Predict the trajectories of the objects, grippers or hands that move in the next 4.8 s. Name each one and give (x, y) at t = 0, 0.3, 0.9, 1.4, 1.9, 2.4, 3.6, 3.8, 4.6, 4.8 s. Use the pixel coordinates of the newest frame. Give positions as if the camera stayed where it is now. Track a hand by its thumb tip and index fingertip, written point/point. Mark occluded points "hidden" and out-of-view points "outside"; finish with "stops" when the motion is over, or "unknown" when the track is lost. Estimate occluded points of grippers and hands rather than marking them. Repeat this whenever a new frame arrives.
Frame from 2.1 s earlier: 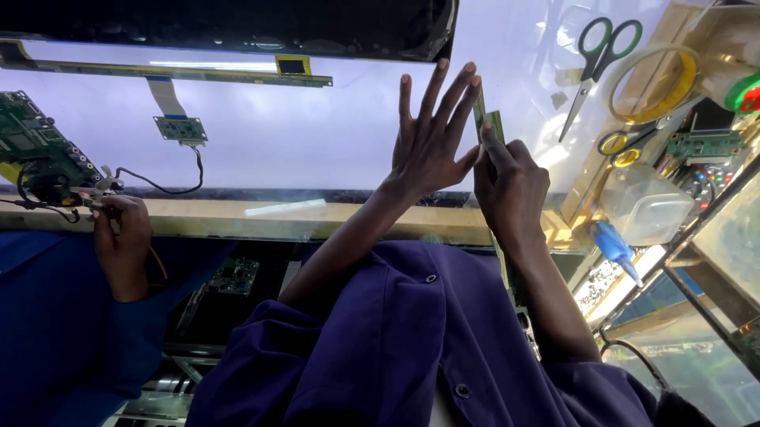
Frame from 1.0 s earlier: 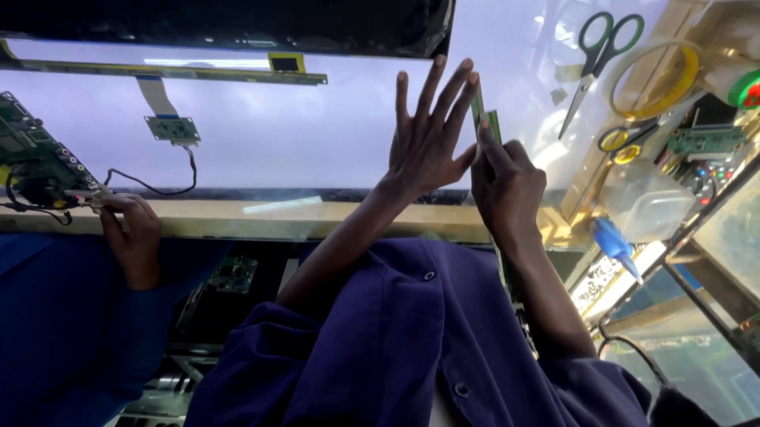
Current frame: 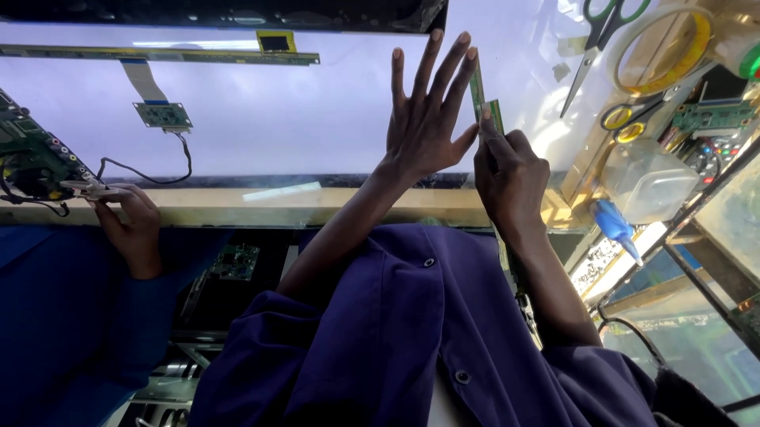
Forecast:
wide green circuit board strip: (495, 117) (495, 117) (492, 111) (490, 99) (489, 105) (477, 102) (459, 210) (456, 218) (427, 251) (436, 239)
left hand: (493, 115)/(474, 55) (490, 119)/(472, 58) (491, 122)/(472, 59) (490, 123)/(470, 58) (488, 126)/(469, 61) (477, 133)/(457, 69) (470, 101)/(453, 68) (455, 127)/(460, 118) (383, 193)/(379, 201) (386, 222)/(380, 225)
right hand: (487, 140)/(484, 111) (487, 142)/(482, 113) (485, 135)/(481, 110) (481, 122)/(477, 96) (479, 122)/(474, 95) (474, 120)/(464, 93) (452, 214)/(452, 186) (451, 223)/(451, 196) (420, 251)/(409, 239) (431, 241)/(424, 229)

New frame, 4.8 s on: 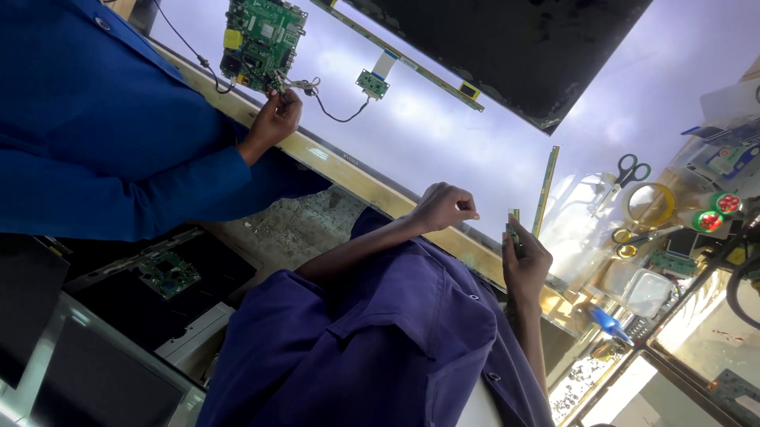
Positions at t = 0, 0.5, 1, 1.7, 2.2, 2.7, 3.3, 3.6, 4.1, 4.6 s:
wide green circuit board strip: (514, 234) (505, 235) (531, 228) (564, 183) (567, 174) (568, 164) (568, 157) (571, 158) (565, 215) (552, 212)
left hand: (477, 212)/(470, 214) (423, 220)/(408, 218) (471, 203)/(475, 192) (552, 187)/(559, 147) (553, 187)/(558, 151) (555, 184)/(557, 151) (552, 183)/(560, 145) (552, 185)/(562, 145) (548, 192)/(560, 149) (552, 174)/(565, 149)
right hand: (507, 237)/(512, 219) (497, 237)/(501, 220) (518, 225)/(530, 205) (553, 193)/(560, 177) (557, 185)/(562, 168) (560, 174)/(564, 158) (559, 168)/(562, 154) (565, 164)/(566, 153) (544, 203)/(566, 214) (539, 217)/(548, 227)

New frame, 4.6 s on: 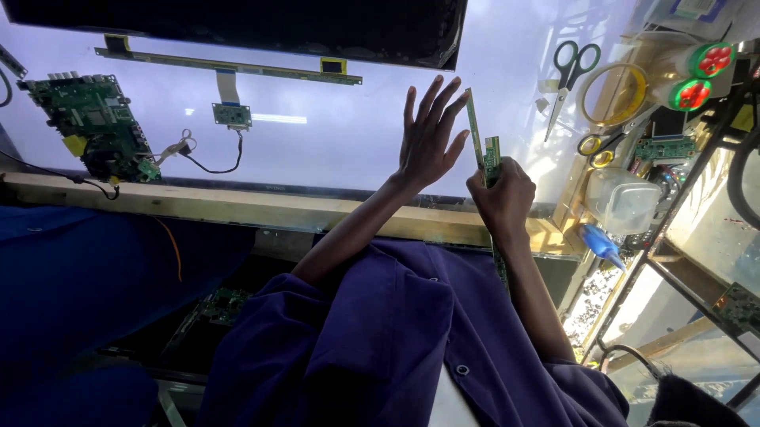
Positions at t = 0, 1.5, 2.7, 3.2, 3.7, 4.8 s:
narrow green circuit board strip: (480, 157) (431, 224) (412, 265) (403, 280) (401, 289) (507, 140)
wide green circuit board strip: (493, 164) (445, 273) (431, 305) (429, 316) (429, 322) (507, 182)
left hand: (468, 130)/(468, 95) (320, 210)/(342, 209) (323, 265)/(348, 269) (306, 282)/(334, 288) (339, 296)/(331, 299) (399, 236)/(394, 239)
right hand: (481, 176)/(495, 183) (424, 279)/(429, 269) (407, 306)/(422, 309) (402, 316)/(415, 321) (402, 318)/(405, 312) (491, 186)/(492, 180)

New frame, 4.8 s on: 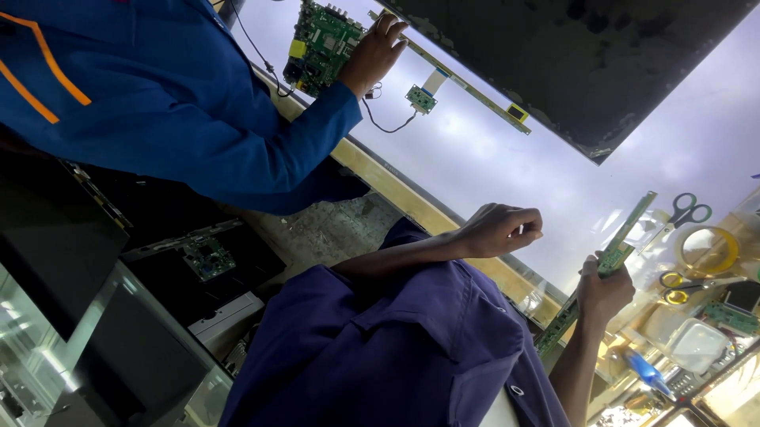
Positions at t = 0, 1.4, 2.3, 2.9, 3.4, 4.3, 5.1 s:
narrow green circuit board strip: (622, 234) (602, 231) (587, 245) stops
wide green circuit board strip: (608, 263) (601, 251) (540, 251) (533, 251) (532, 252) (535, 249) (632, 230)
left hand: (537, 233)/(532, 233) (532, 225)/(530, 227) (545, 224)/(538, 228) (536, 224)/(527, 230) (534, 222)/(524, 230) (538, 223)/(529, 227) (611, 224)/(637, 186)
right hand: (594, 258)/(592, 257) (589, 247)/(606, 246) (530, 255)/(534, 247) (520, 258)/(527, 250) (517, 258)/(525, 249) (520, 253)/(544, 234) (621, 235)/(631, 219)

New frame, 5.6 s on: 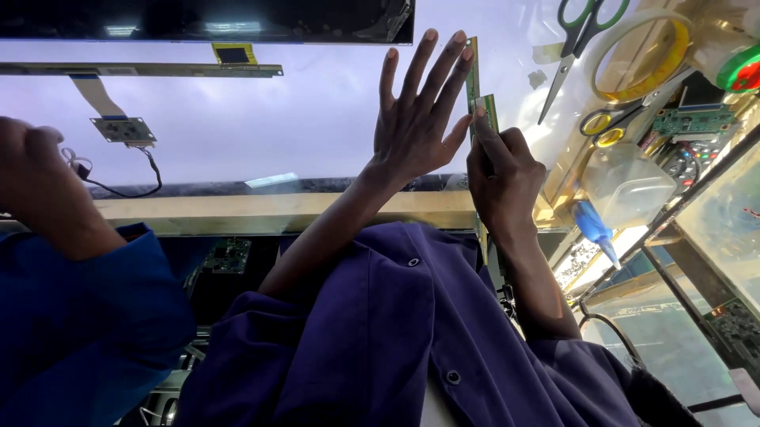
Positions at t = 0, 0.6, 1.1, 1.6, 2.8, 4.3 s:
wide green circuit board strip: (489, 113) (489, 106) (489, 111) (488, 110) (489, 100) (488, 93)
right hand: (482, 137)/(479, 110) (482, 130)/(478, 104) (479, 131)/(476, 105) (480, 134)/(475, 108) (478, 123)/(475, 98) (476, 117)/(473, 91)

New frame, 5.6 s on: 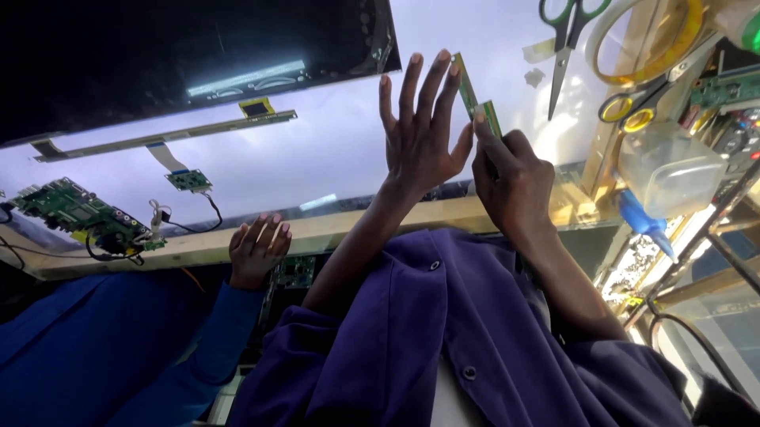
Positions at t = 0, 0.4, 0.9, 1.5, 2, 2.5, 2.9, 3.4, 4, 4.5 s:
narrow green circuit board strip: (470, 100) (470, 100) (470, 100) (470, 100) (470, 100) (470, 100) (487, 152) (510, 222) (418, 265) (419, 395)
wide green circuit board strip: (490, 120) (492, 119) (492, 117) (490, 118) (486, 107) (511, 87) (516, 136) (517, 163) stops
left hand: (476, 117)/(457, 68) (478, 117)/(460, 67) (476, 119)/(457, 70) (476, 119)/(457, 70) (475, 119)/(455, 69) (466, 123)/(457, 83) (444, 131)/(457, 117) (418, 182)/(400, 166) (402, 285)/(406, 275) outside
right hand: (483, 144)/(479, 117) (486, 145)/(480, 115) (484, 146)/(477, 115) (482, 146)/(476, 120) (479, 129)/(470, 104) (497, 114)/(489, 81) (484, 177)/(494, 171) (458, 208)/(467, 203) (422, 305)/(419, 304) (430, 423)/(428, 417)

